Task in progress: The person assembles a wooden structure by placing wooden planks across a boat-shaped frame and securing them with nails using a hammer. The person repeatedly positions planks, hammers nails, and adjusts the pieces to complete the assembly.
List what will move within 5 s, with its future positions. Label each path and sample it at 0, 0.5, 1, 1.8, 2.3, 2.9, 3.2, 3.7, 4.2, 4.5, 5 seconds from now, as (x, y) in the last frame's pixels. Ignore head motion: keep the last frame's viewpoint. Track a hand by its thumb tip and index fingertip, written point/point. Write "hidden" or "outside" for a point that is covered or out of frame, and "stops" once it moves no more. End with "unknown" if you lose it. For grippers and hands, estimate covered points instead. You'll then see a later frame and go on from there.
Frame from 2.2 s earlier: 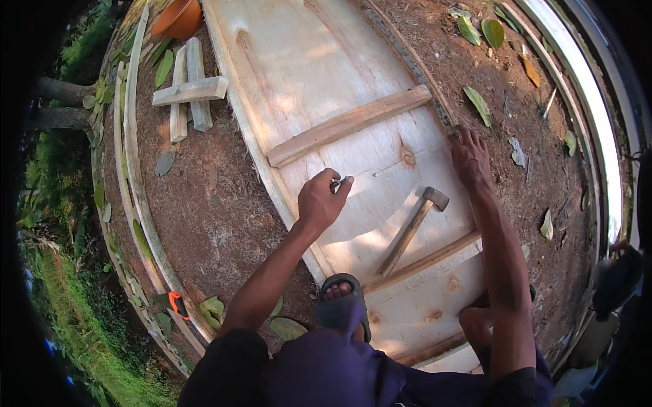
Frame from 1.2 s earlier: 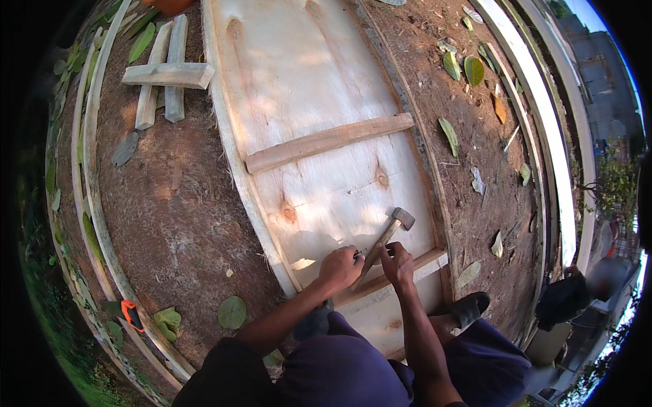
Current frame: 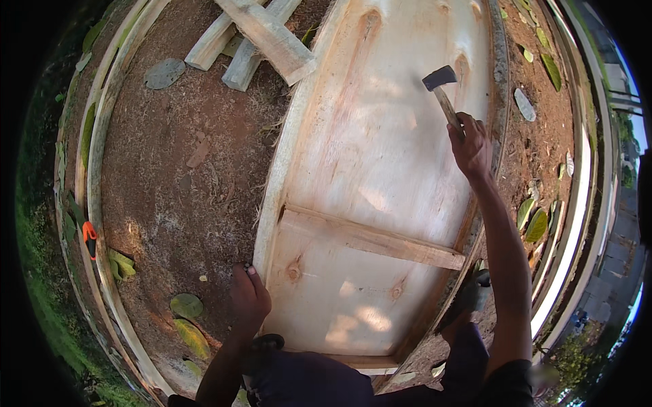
small hatchet with wooden handle: (446, 105) (444, 100) (442, 96) (457, 127) stops
short reddish wooden crosspiece: (375, 240) (375, 240) (375, 240) (375, 240) (377, 233) (386, 235) (388, 241) stops
bunch of nails: (248, 268) hidden hidden (384, 375) (383, 361) (386, 363) (401, 365) (424, 338) (436, 330) hidden hidden
left hand: (255, 267)/(249, 259) (238, 275)/(230, 278) outside (382, 376)/(381, 375) (386, 359)/(386, 358) (391, 362)/(389, 357) (402, 365)/(398, 358) (433, 338)/(431, 328) (442, 334)/(441, 321) (449, 335)/(448, 322) (445, 335)/(443, 327)
right hand: (458, 129)/(464, 119) (440, 123)/(445, 97) (431, 111)/(435, 87) (405, 236)/(398, 198) (416, 233)/(399, 218) (414, 237)/(404, 216) (429, 309)/(421, 296) (427, 332)/(417, 325) (438, 330)/(431, 328) (442, 331)/(438, 327) (443, 343)/(440, 337)

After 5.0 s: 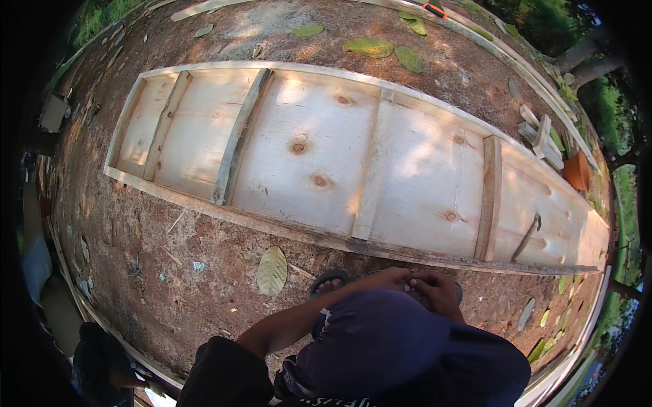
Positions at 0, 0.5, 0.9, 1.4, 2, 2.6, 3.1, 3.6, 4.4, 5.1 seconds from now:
small hatchet with wooden handle: (527, 236) (527, 236) (527, 236) (527, 236) (531, 226) (527, 289) (457, 304) (445, 305) (455, 305) (426, 359)
bunch of nails: hidden hidden (311, 262) (490, 231) (486, 198) (505, 223) (496, 279) (476, 280) stops
long steel nail: hidden (425, 229) (440, 218) (455, 249) (461, 210) (487, 233) (480, 269) (465, 264) stops
left hand: (407, 289)/(411, 285) (322, 267)/(328, 260) (327, 271)/(323, 265) (493, 248)/(488, 241) (489, 213)/(479, 213) (502, 237)/(497, 237) (490, 279)/(492, 271) (472, 278)/(477, 271) stops
right hand: (410, 285)/(411, 281) (454, 234)/(449, 234) (462, 229)/(459, 224) (489, 244)/(484, 245) (519, 234)/(529, 238) (522, 293)/(512, 296) (453, 299)/(452, 294) (440, 298)/(436, 292) (444, 309)/(440, 300) (428, 351)/(427, 342)

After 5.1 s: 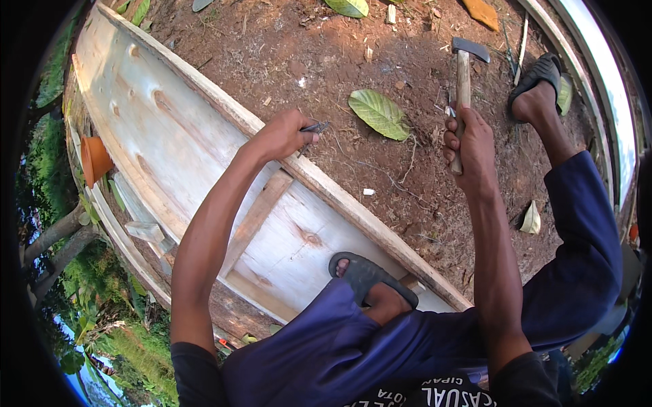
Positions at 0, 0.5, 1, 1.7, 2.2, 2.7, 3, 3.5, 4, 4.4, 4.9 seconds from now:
small hatchet with wooden handle: (464, 92) (401, 123) (472, 98) (415, 122) (442, 97) (465, 93) (359, 171) (346, 167) (352, 169) (345, 172) (338, 179)
bunch of nails: (313, 128) (251, 169) hidden hidden hidden hidden hidden hidden hidden hidden hidden
left hand: (315, 138)/(303, 142) (275, 185)/(257, 168) (268, 219)/(254, 207) stops
right hand: (455, 109)/(443, 115) (407, 145)/(398, 167) (449, 116)/(436, 129) (434, 142)/(427, 159) (458, 121)/(451, 138) (475, 114)/(467, 124) (390, 173)/(394, 189) (395, 171)/(398, 189) (393, 178)/(397, 198) (402, 175)/(402, 188) (407, 167)/(402, 177)

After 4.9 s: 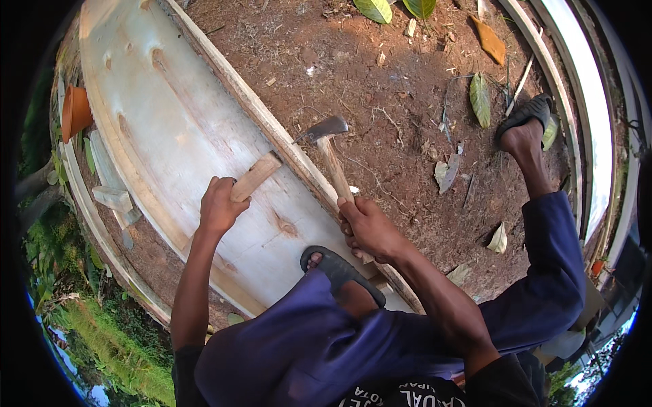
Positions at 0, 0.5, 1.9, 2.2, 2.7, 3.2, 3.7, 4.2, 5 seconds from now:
small hatchet with wooden handle: (335, 171) (323, 169) (349, 160) (525, 146) (523, 153) (515, 145) (377, 154) (354, 139) (273, 253)
short reddish wooden crosspiece: (226, 203) (223, 206) (226, 209) (222, 208) (224, 206) (224, 206) (212, 221) stops
left hand: (247, 202)/(235, 191) (245, 201)/(233, 188) (247, 204)/(234, 194) (245, 200)/(232, 192) (245, 199)/(233, 190) (247, 200)/(233, 190) (248, 201)/(224, 191) (205, 234)/(223, 237) (198, 234)/(212, 233)
right hand: (397, 171)/(391, 180) (451, 143)/(439, 149) (482, 150)/(468, 152) (510, 141)/(499, 146) (502, 147)/(491, 150) (505, 143)/(491, 146) (386, 186)/(395, 201) (372, 172)/(382, 187) (309, 244)/(309, 230)

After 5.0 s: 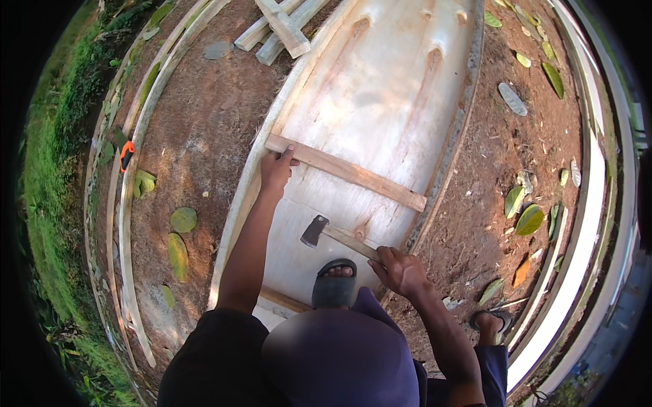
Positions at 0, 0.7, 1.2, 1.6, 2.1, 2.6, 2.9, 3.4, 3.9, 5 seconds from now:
small hatchet with wooden handle: (344, 239) (359, 210) (433, 152) (407, 110) (408, 108) (413, 105) (433, 119) (433, 119) (433, 119) (409, 114)
bunch of nails: hidden hidden (294, 209) (306, 267) (341, 295) (373, 318) (416, 269) (431, 264) (441, 269) hidden
left hand: (292, 145)/(294, 159) (296, 144)/(297, 153) (300, 202)/(301, 210) (312, 261)/(311, 259) (320, 382)/(326, 375) (381, 316)/(379, 311) (428, 268)/(424, 264) (442, 263)/(436, 255) (450, 271)/(449, 263) (367, 313)/(369, 319)
right hand: (374, 263)/(383, 256) (390, 230)/(400, 223) (460, 169)/(468, 164) (435, 115)/(438, 108) (430, 112)/(435, 105) (436, 108)/(433, 90) (436, 257)/(424, 251) (438, 246)/(441, 246) (448, 270)/(446, 264) (433, 123)/(426, 113)

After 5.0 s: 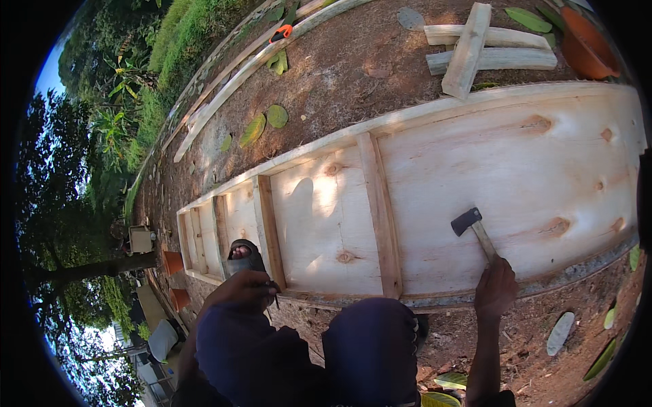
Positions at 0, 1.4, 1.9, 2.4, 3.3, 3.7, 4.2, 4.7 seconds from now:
small hatchet with wooden handle: (482, 239) (386, 101) (344, 57) (337, 40) (325, 30) (330, 32) (337, 56) (339, 59)
short reddish wooden crosspiece: (381, 214) (381, 214) (381, 214) (381, 214) (381, 214) (381, 214) (392, 216) (404, 235)
bunch of nails: hidden (375, 122) (383, 128) (385, 134) (381, 131) (384, 134) hidden hidden
long steel nail: (276, 298) (359, 99) (355, 97) (357, 100) (353, 96) (357, 102) (341, 85) (341, 85)
left hand: (275, 291)/(274, 294) (383, 125)/(385, 125) (388, 129)/(390, 131) (388, 134)/(389, 140) (386, 133)/(383, 138) (387, 136)/(386, 143) (378, 194)/(389, 189) (419, 201)/(421, 200)
right hand: (490, 267)/(498, 254) (379, 136)/(387, 144) (358, 71)/(369, 79) (356, 51)/(367, 56) (342, 41)/(353, 47) (348, 44)/(362, 50) (352, 70)/(364, 77) (356, 71)/(366, 76)

